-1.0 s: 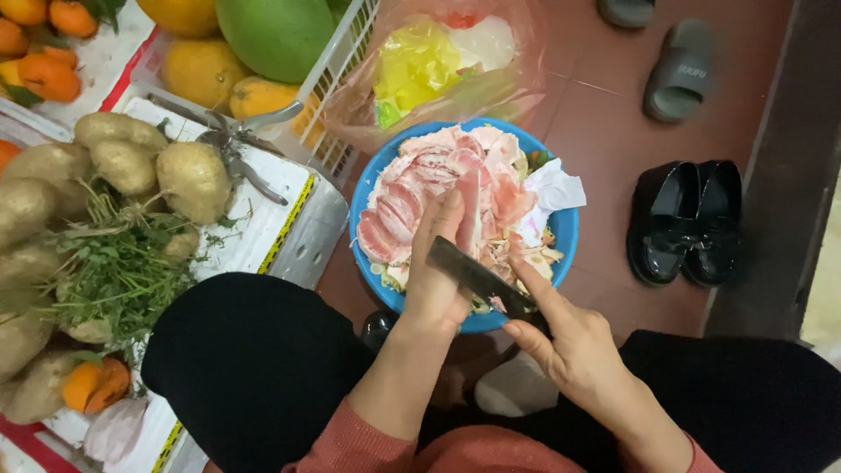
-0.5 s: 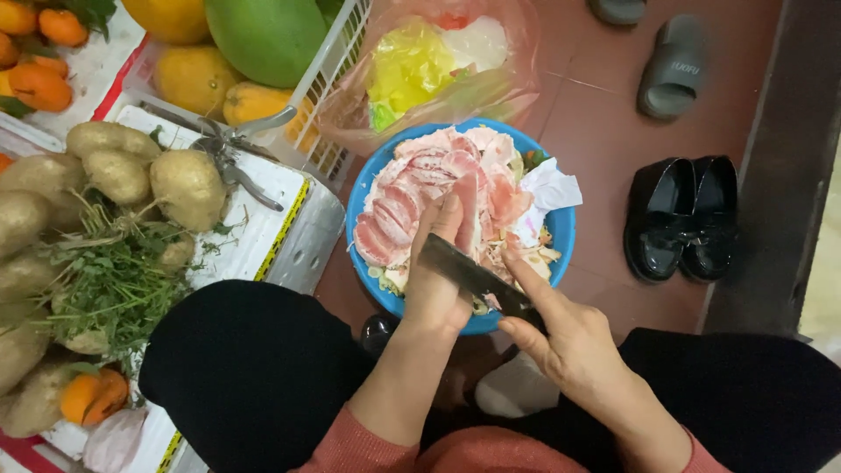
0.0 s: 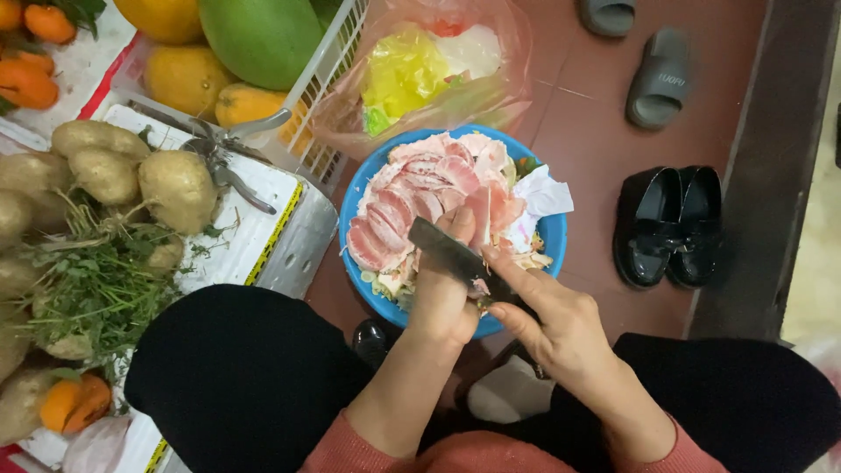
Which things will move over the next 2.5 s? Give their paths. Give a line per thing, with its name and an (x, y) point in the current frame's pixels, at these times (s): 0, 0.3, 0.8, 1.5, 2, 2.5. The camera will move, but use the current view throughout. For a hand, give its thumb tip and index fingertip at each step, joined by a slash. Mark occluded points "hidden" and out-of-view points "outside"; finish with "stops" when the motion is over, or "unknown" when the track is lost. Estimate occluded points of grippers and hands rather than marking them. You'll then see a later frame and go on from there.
dark-bladed knife: (472, 267) (545, 203) (494, 273) (521, 245) (508, 268) (494, 242)
pink pomelo segment: (477, 238) (473, 247) (468, 235) (480, 251) (477, 248) (496, 273)
left hand: (462, 215)/(475, 210) (467, 206)/(476, 222) (450, 201)/(468, 212) (469, 221)/(476, 218) (460, 221)/(481, 204) (484, 238)/(494, 225)
right hand: (494, 309)/(493, 252) (566, 253)/(548, 212) (514, 316)/(523, 247) (536, 272)/(516, 228) (528, 315)/(538, 239) (512, 293)/(516, 226)

